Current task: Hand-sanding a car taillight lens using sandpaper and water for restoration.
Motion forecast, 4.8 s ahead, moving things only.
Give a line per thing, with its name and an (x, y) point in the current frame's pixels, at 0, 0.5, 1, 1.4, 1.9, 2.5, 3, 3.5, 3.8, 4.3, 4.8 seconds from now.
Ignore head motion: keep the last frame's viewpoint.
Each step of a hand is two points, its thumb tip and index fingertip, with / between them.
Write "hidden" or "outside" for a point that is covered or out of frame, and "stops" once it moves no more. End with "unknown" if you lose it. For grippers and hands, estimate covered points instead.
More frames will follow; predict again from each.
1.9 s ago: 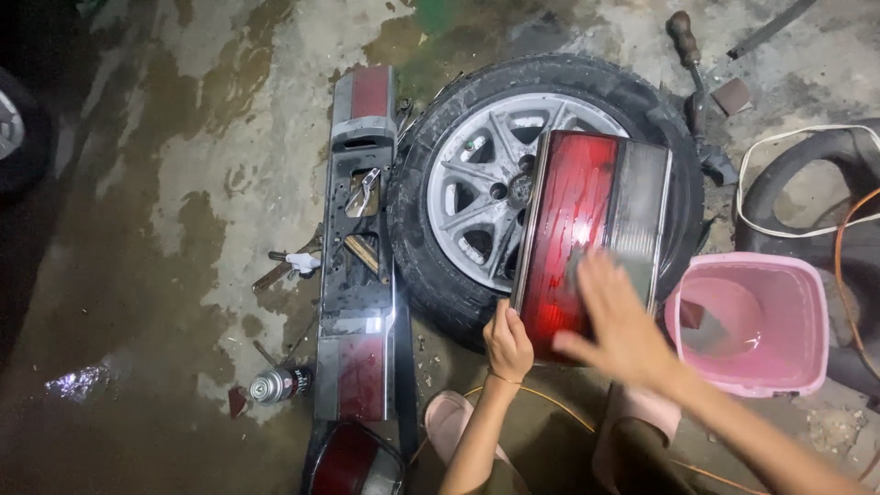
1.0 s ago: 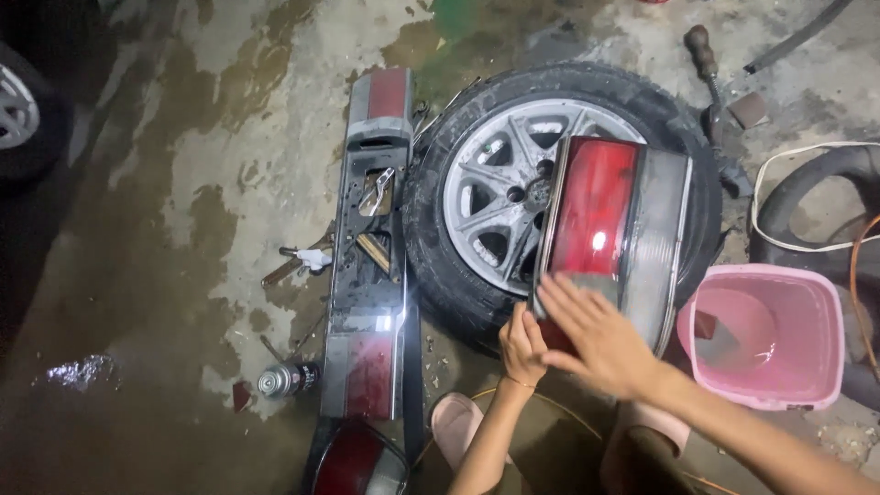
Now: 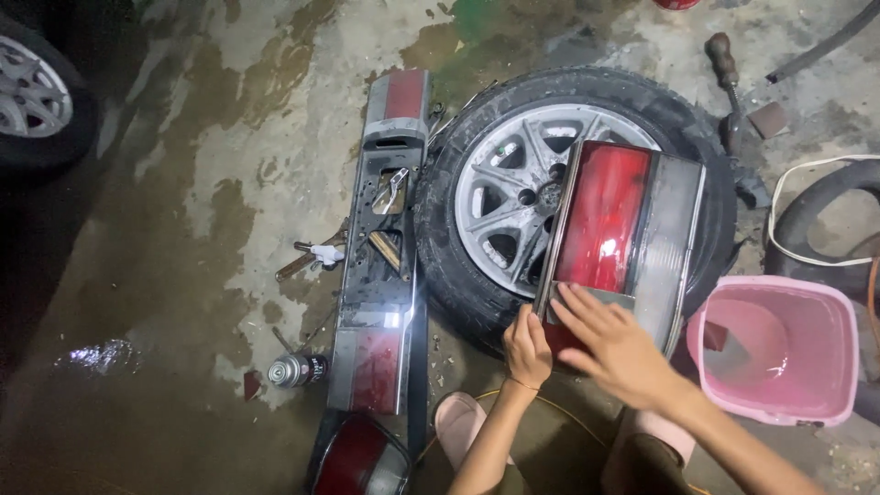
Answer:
gray sandpaper sheet: (591, 304) (593, 303) (597, 291) (610, 199) (585, 265) (586, 224) (600, 204) (587, 295) (610, 191) (601, 294) (629, 222)
left hand: (534, 319)/(543, 312) (547, 306)/(543, 280) (641, 335)/(614, 280) (640, 240)/(621, 189) (591, 314)/(596, 258) (616, 249)/(602, 203) (618, 234)/(620, 186) (586, 330)/(612, 293) (624, 217)/(632, 173) (595, 330)/(623, 291) (631, 256)/(654, 212)
right hand: (558, 357)/(555, 300) (630, 250)/(625, 214) (633, 243)/(629, 208) (670, 232)/(664, 191) (632, 225)/(644, 187) (636, 222)/(647, 187) (653, 225)/(655, 188) (648, 224)/(651, 187) (658, 226)/(660, 190) (661, 226)/(658, 190) (682, 228)/(681, 193)

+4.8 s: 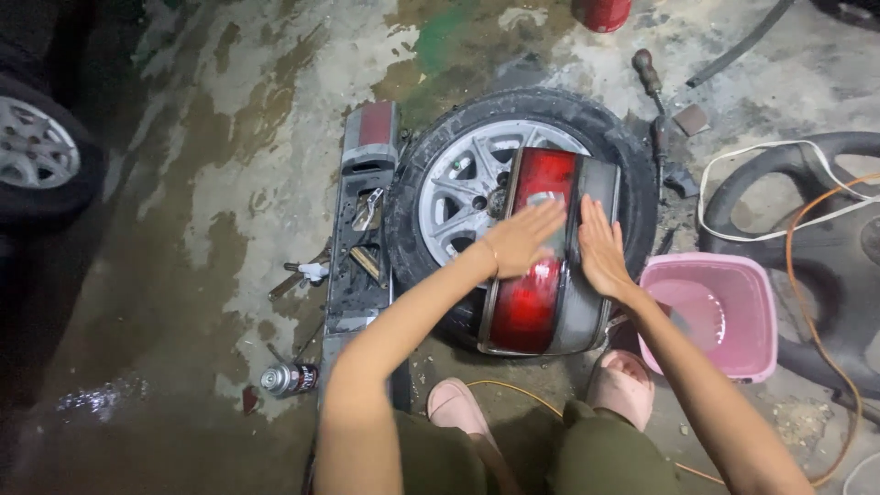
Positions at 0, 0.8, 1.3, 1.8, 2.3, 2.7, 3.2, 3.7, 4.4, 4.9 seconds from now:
gray sandpaper sheet: (547, 223) (519, 278) (591, 209) (612, 249) (612, 204) (599, 193) (599, 197) (597, 202) (607, 198) (607, 205)
red and clear taillight: (554, 252) (544, 232) (555, 231) (562, 235) (562, 239) (562, 239) (563, 237) (562, 237) (564, 239) (550, 241)
left hand: (552, 252)/(566, 213) (477, 309)/(483, 265) (519, 275)/(528, 249) (537, 273)/(540, 242) (542, 271)/(541, 243) (551, 267)/(547, 255) (552, 267)/(547, 253) (551, 267)/(547, 252) (551, 268)/(545, 253) (530, 251)/(488, 208)
right hand: (584, 224)/(585, 195) (507, 284)/(533, 251) (616, 200)/(626, 202) (586, 242)/(618, 249) (597, 187)/(600, 179) (586, 169)/(597, 166) (582, 170)/(598, 151) (578, 174)/(591, 162) (586, 177)/(595, 163) (601, 178)/(608, 182)

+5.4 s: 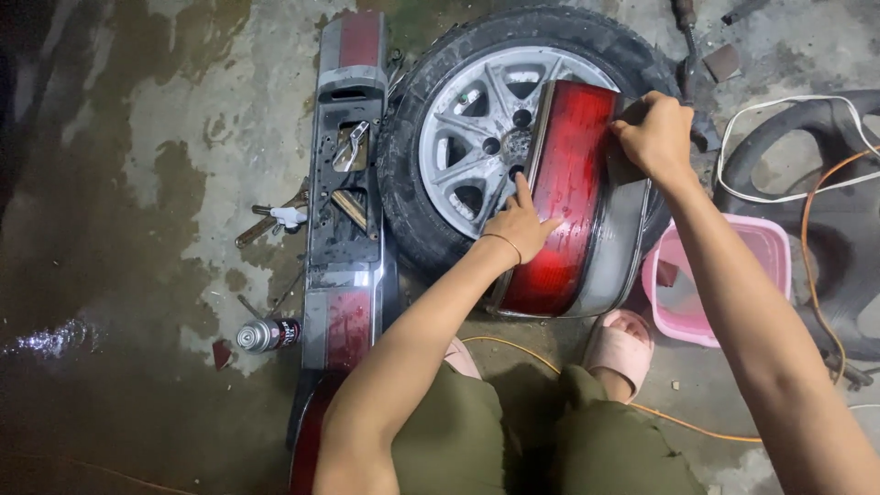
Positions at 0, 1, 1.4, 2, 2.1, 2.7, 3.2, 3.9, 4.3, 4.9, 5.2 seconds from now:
gray sandpaper sheet: (627, 154) (627, 162) (622, 183) (614, 237) (612, 245) (598, 279) (604, 324) (672, 279) (657, 223) (617, 207) (615, 212)
left hand: (560, 216)/(516, 175) (563, 215)/(520, 171) (562, 216)/(519, 169) (561, 213)/(520, 172) (560, 212)/(519, 171) (548, 220)/(511, 174) (545, 217)/(511, 162) (537, 225)/(503, 171) (539, 226)/(503, 176) (551, 226)/(513, 173) (555, 222)/(519, 175)
right hand: (616, 127)/(635, 112) (623, 133)/(634, 126) (615, 153)/(628, 143) (598, 203)/(610, 197) (597, 212)/(607, 207) (587, 253)/(591, 244) (581, 301)/(581, 294) (679, 259)/(685, 256) (662, 194)/(683, 192) (616, 173)/(628, 171) (612, 179)/(623, 178)

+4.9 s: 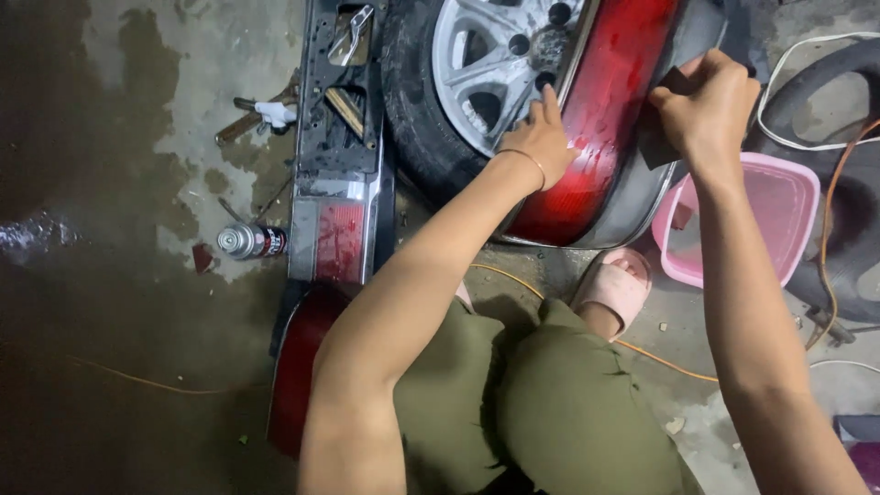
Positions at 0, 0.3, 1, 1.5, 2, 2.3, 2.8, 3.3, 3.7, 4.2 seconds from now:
gray sandpaper sheet: (659, 133) (655, 139) (639, 179) (647, 177) (638, 171) (638, 165) (632, 165) (634, 168) (640, 162) (634, 158)
right hand: (666, 92)/(682, 91) (659, 100)/(674, 99) (641, 146)/(650, 138) (634, 147)/(667, 118) (644, 135)/(675, 112) (648, 126)/(686, 79) (643, 116)/(688, 49) (638, 132)/(668, 56) (640, 140)/(708, 52) (634, 142)/(695, 62)

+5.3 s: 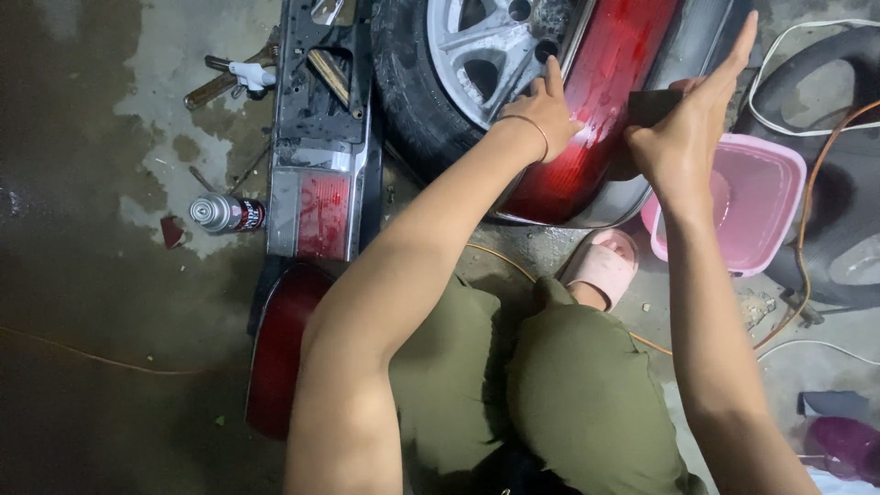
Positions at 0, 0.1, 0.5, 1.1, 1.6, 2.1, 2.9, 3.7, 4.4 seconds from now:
gray sandpaper sheet: (638, 131) (639, 134) (644, 145) (634, 158) (602, 211) (609, 186) outside (546, 142) (636, 206)
red and clear taillight: (617, 96) (620, 95) (618, 98) (618, 96) (618, 97) (625, 88) (612, 84) (609, 75) (612, 69)
left hand: (576, 121)/(545, 55) (575, 121)/(545, 55) (576, 122)/(546, 55) (576, 123)/(543, 56) (570, 125)/(537, 54) (575, 103)/(549, 28) (544, 111)/(513, 67) (547, 86)/(534, 91) (565, 97)/(531, 84)
right hand: (654, 128)/(755, 26) (646, 134)/(755, 32) (663, 106)/(739, 38) (653, 116)/(715, 39) (610, 183)/(673, 136) (619, 150)/(631, 146) outside (516, 197)/(528, 115) (641, 199)/(633, 197)

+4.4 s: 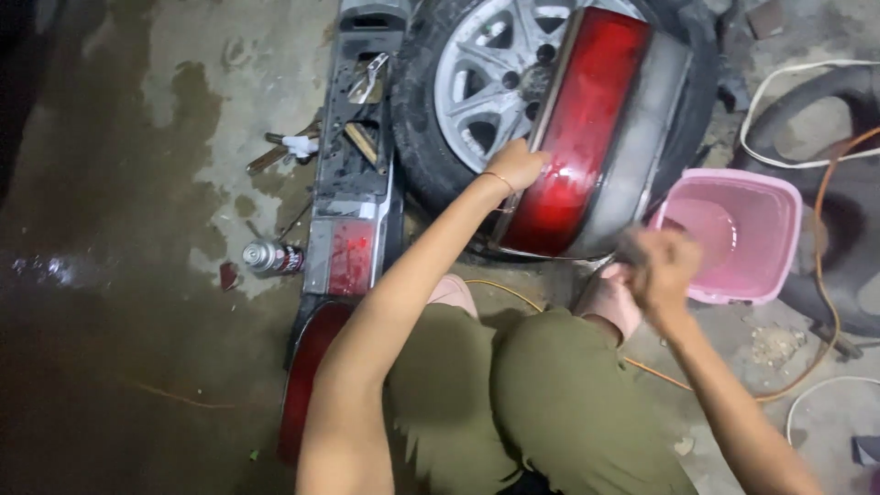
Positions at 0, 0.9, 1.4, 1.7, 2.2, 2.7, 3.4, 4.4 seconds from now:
gray sandpaper sheet: (633, 247) (558, 217) (601, 121) (559, 189) (578, 179) (587, 85) (564, 119) (544, 179)
left hand: (558, 160)/(533, 153) (535, 172)/(524, 162) (534, 179)/(530, 152) (538, 172)/(536, 148) (537, 173)/(535, 149) (526, 165)/(537, 158) (525, 165)/(533, 174) (526, 172)/(532, 154)
right hand: (635, 240)/(630, 240) (576, 236)/(558, 207) (550, 146)/(602, 103) (520, 223)/(558, 173) (539, 205)/(577, 156) (554, 109)/(588, 69) (525, 154)/(557, 107) (530, 213)/(525, 166)

